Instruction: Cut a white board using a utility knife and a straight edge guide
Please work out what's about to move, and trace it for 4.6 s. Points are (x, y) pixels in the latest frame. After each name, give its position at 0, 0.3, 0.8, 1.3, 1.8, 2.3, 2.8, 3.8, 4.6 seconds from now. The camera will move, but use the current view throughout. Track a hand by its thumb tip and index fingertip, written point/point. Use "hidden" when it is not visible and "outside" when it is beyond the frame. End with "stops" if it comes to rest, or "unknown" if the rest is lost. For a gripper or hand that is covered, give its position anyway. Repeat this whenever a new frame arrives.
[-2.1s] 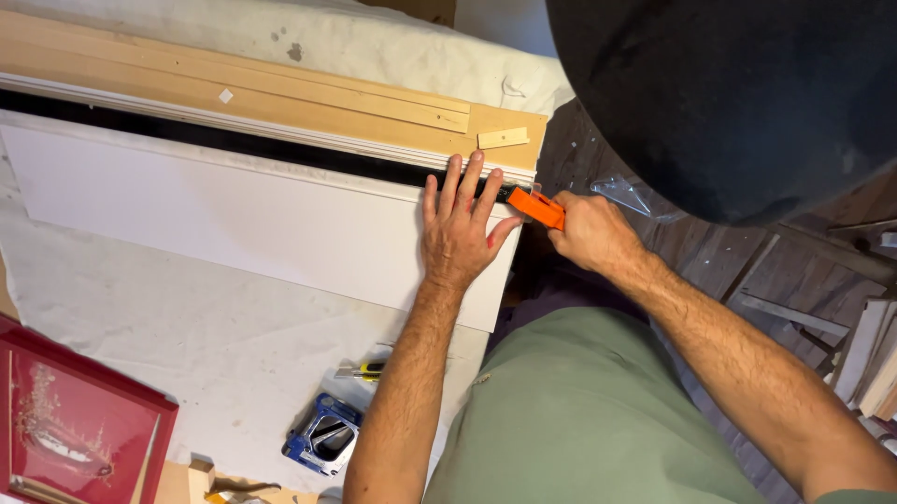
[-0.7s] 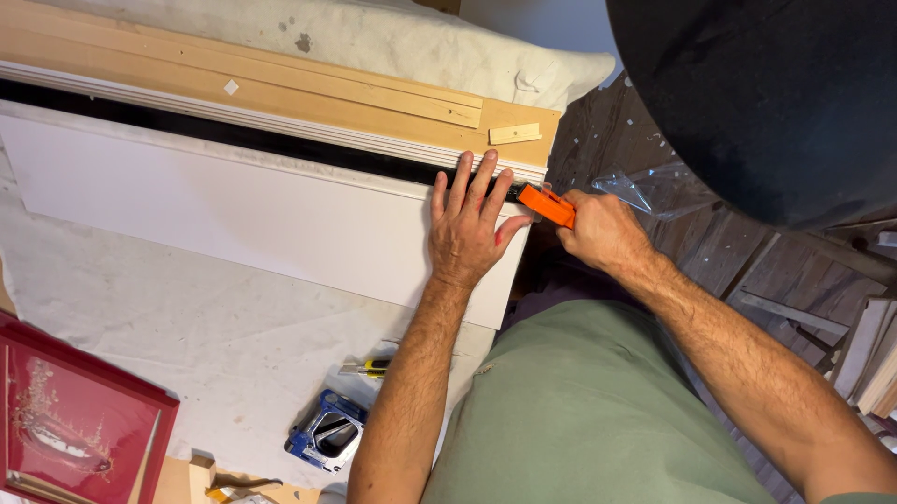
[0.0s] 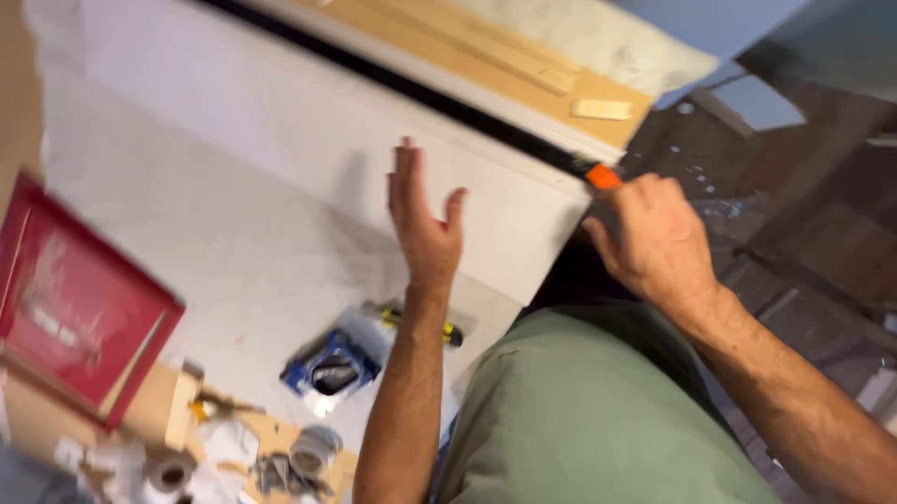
yellow and black utility knife: (398, 318) (398, 318) (438, 280) (500, 215) (471, 215) (467, 172) outside outside hidden
orange clamp: (604, 178) (630, 197) stops
left hand: (463, 185)/(416, 149) (288, 243)/(236, 227) (248, 78)/(206, 65) outside outside outside outside outside outside
right hand: (597, 223)/(612, 195) (439, 362)/(419, 314) (476, 303)/(482, 279) (528, 245)/(541, 230) (502, 243)/(514, 227) (493, 215)/(504, 199) (278, 8)/outside outside outside

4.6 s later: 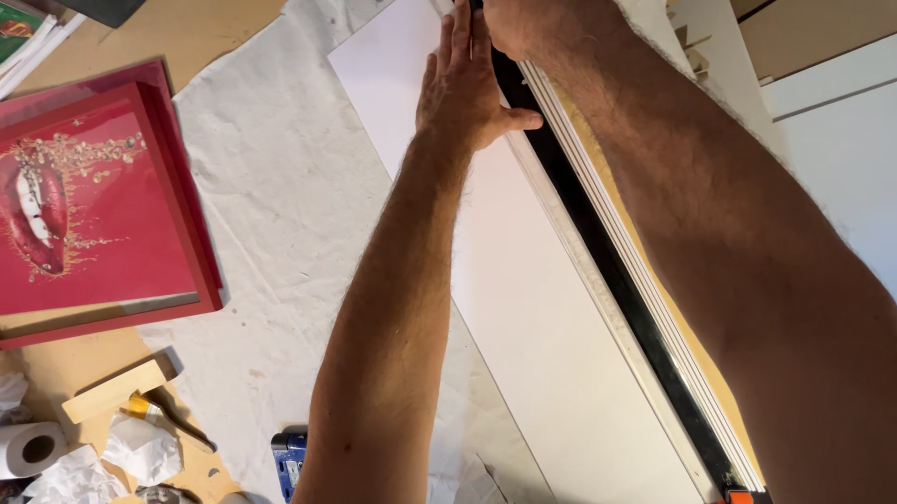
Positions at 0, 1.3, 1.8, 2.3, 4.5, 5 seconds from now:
yellow and black utility knife: hidden (583, 144) (634, 251) (694, 348) outside (499, 482)
right hand: (535, 61)/(512, 49) (638, 192)/(587, 133) (682, 309)/(640, 250) (723, 392)/(703, 382) outside outside/(528, 497)

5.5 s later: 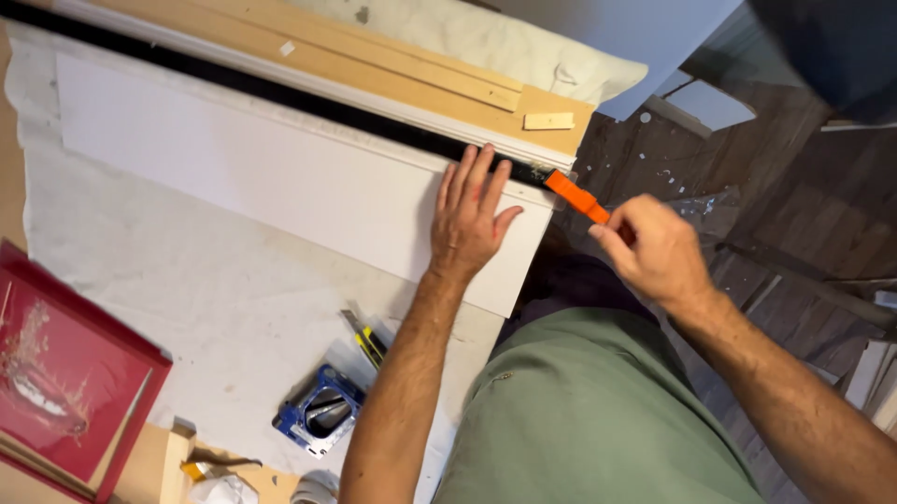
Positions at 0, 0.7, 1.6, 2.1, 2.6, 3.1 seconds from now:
left hand: (525, 206)/(505, 161) (547, 200)/(531, 151) stops
right hand: (590, 235)/(606, 225) (573, 228)/(576, 209) (576, 224)/(577, 207) (577, 224)/(578, 209) (577, 227)/(577, 211) (581, 224)/(586, 222)

